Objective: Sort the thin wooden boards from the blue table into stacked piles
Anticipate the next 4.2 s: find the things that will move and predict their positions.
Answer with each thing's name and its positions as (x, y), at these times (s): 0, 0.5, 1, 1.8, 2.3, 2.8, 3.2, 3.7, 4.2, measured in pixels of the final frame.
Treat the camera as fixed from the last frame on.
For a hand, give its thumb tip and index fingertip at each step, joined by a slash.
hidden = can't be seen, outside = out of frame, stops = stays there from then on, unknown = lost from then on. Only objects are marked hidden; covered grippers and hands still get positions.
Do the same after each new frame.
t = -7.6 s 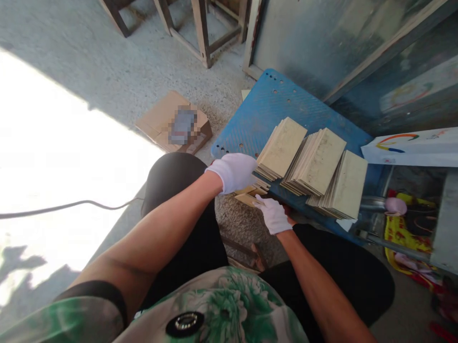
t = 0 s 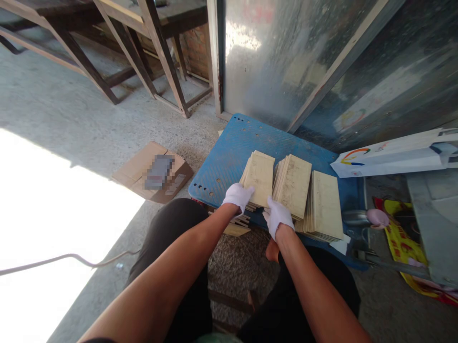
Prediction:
thin wooden board: (260, 178) (264, 179) (261, 182) (219, 277) (219, 269) (221, 265) (221, 258) hidden hidden
left hand: (253, 188)/(249, 193) (259, 181)/(258, 186) (255, 178)/(242, 194) (237, 171)/(236, 180) (237, 168)/(236, 177) (239, 173)/(239, 179) (237, 170)/(236, 177) (227, 157)/(231, 167) (224, 154)/(230, 164)

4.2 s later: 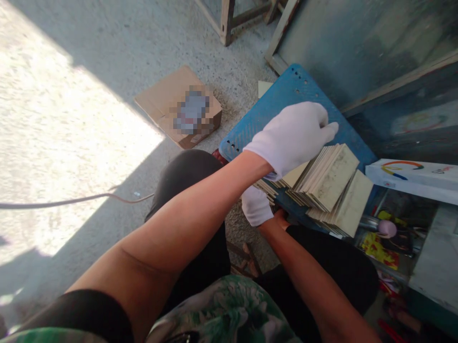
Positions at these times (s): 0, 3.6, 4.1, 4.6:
thin wooden board: (295, 174) (276, 210) (270, 208) (260, 205)
left hand: (338, 125)/(322, 139) (284, 209)/(275, 205) (265, 207)/(260, 205) (257, 202)/(253, 201)
right hand: (246, 191)/(244, 190) (284, 201)/(271, 198) (313, 183)/(290, 190) unknown

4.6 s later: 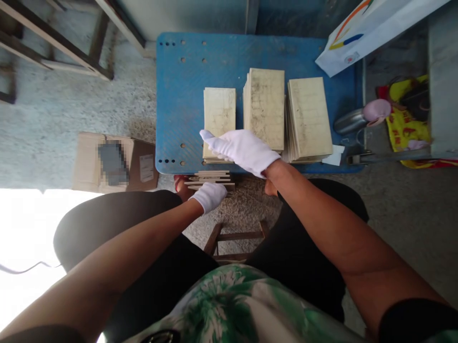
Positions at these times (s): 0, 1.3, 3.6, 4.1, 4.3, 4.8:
thin wooden board: (220, 116) (218, 123) (219, 125) (207, 166) (204, 178) (198, 201)
left hand: (219, 193)/(219, 193) (213, 158)/(208, 156) (150, 121)/(155, 144) (152, 128)/(159, 144) (158, 132)/(165, 145) (148, 131)/(161, 144)

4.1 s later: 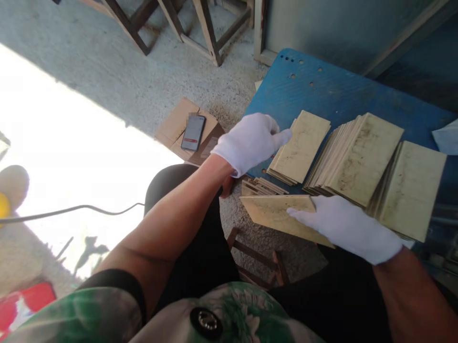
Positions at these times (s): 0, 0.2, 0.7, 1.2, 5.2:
thin wooden board: (283, 183) (270, 190) (247, 201) (245, 199) hidden
thin wooden board: (303, 146) (303, 146) (303, 146) (303, 146) (254, 213)
left hand: (290, 133)/(273, 145) (294, 139)/(280, 149) (292, 136)/(281, 148) (289, 134)/(279, 145) (321, 148)/(309, 161)

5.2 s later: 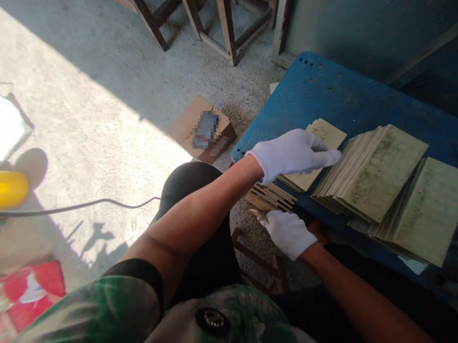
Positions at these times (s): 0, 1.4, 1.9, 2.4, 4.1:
thin wooden board: (322, 140) (320, 153) (322, 154) (330, 152) (256, 211)
right hand: (263, 219)/(273, 224) (306, 183)/(305, 183) unknown

